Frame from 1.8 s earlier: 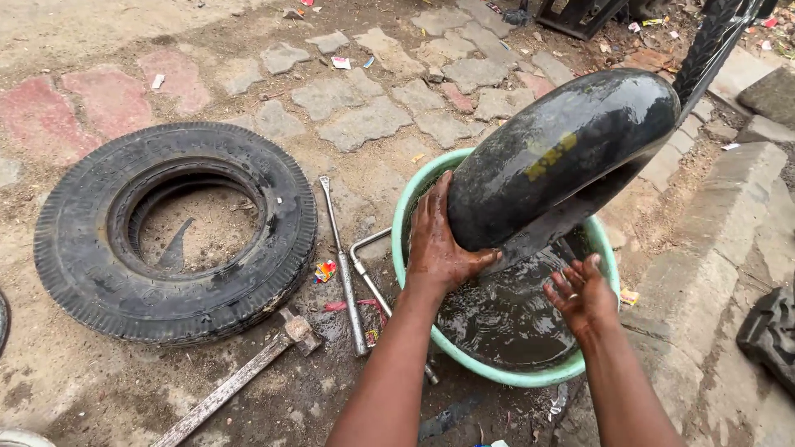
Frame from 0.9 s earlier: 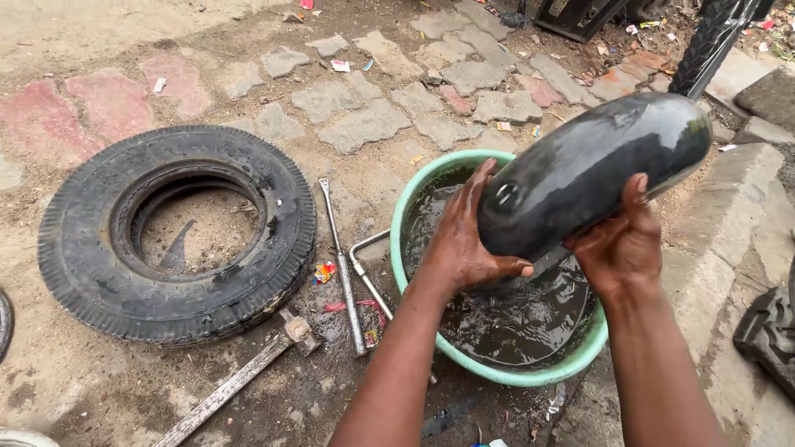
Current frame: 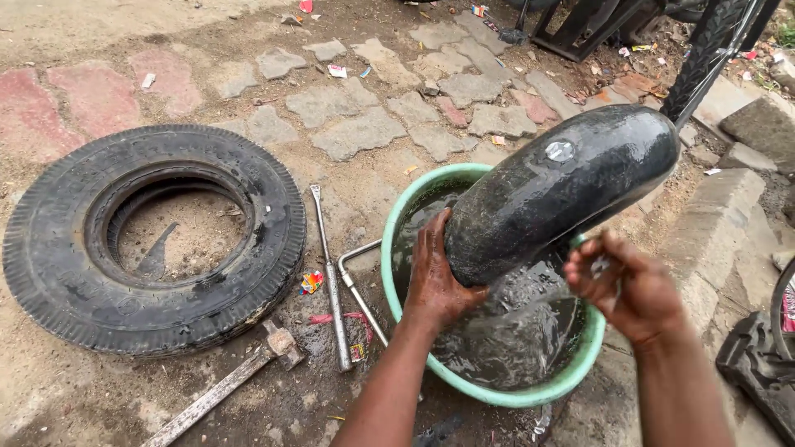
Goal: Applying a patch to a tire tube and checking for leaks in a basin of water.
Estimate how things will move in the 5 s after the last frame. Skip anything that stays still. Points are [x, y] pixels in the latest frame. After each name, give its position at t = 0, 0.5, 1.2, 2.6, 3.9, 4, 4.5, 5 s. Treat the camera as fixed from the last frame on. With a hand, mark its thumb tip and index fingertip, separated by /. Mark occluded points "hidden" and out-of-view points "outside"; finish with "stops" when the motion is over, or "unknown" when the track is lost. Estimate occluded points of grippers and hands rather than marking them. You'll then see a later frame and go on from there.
black inflated inner tube: [562, 196] [561, 221] [555, 222] [548, 201] [530, 184] [531, 191] [580, 197] [575, 213]
left hand: [490, 293]/[445, 209] [490, 290]/[455, 213] [486, 293]/[459, 212] [502, 284]/[474, 184] [482, 275]/[436, 185] [484, 273]/[439, 184] [519, 281]/[500, 162] [523, 292]/[489, 181]
right hand: [610, 241]/[586, 253] [613, 172]/[600, 160] [616, 177]/[613, 180] [604, 218]/[585, 216] [569, 222]/[542, 238] [616, 176]/[578, 182] [627, 188]/[595, 184] [522, 289]/[545, 256]

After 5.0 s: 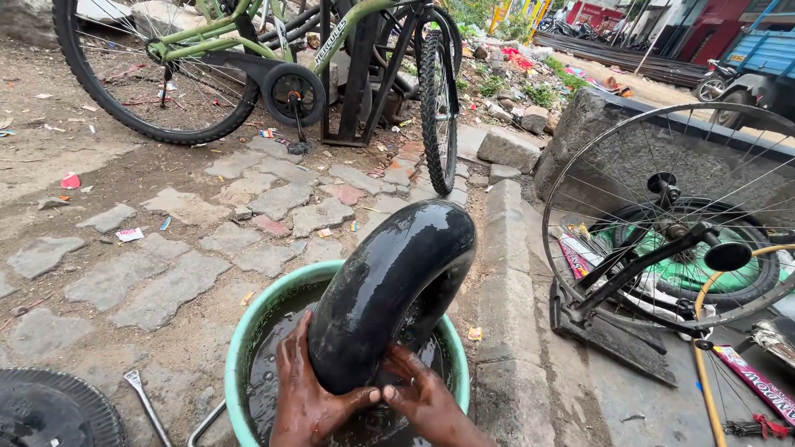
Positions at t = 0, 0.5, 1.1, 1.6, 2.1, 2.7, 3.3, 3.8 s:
black inflated inner tube: [391, 296] [354, 298] [213, 331] [247, 365] [247, 344] [260, 368] [260, 391] [258, 393]
small red-handled valve tool: hidden hidden hidden hidden hidden hidden [394, 333] [322, 313]
left hand: [381, 391]/[306, 307] [343, 340]/[268, 277] [190, 367]/[81, 286] [237, 382]/[88, 292] [244, 374]/[97, 286] [254, 384]/[103, 296] [244, 401]/[100, 310] [261, 424]/[106, 315]
right hand: [385, 385]/[394, 339] [377, 433]/[387, 416] [370, 432]/[380, 417] [410, 409]/[418, 377] [413, 419]/[414, 414] [408, 414]/[405, 410] [388, 318]/[377, 326] [336, 284]/[316, 290]

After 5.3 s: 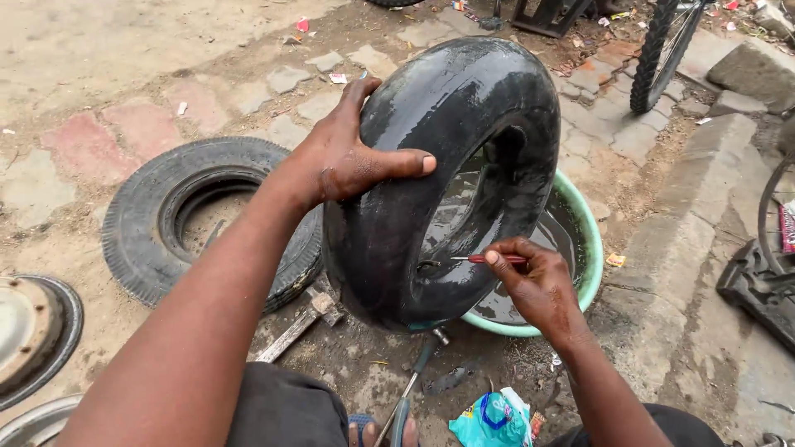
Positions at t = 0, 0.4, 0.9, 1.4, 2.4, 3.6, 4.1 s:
black inflated inner tube: [441, 184] [446, 185] [425, 177] [432, 159] [431, 169] [433, 190] [444, 198]
small red-handled valve tool: [489, 258] [478, 266] [446, 258] [449, 256] [463, 262] [470, 266] [469, 280]
left hand: [427, 170]/[373, 77] [431, 172]/[374, 80] [409, 155]/[362, 75] [405, 145]/[349, 76] [424, 156]/[365, 77] [435, 157]/[369, 77] [445, 174]/[378, 88]
right hand: [484, 255]/[484, 255] [477, 266]/[476, 264] [458, 251]/[456, 263] [458, 248]/[459, 251] [458, 262]/[458, 256] [457, 266]/[462, 260] [469, 282]/[472, 267]

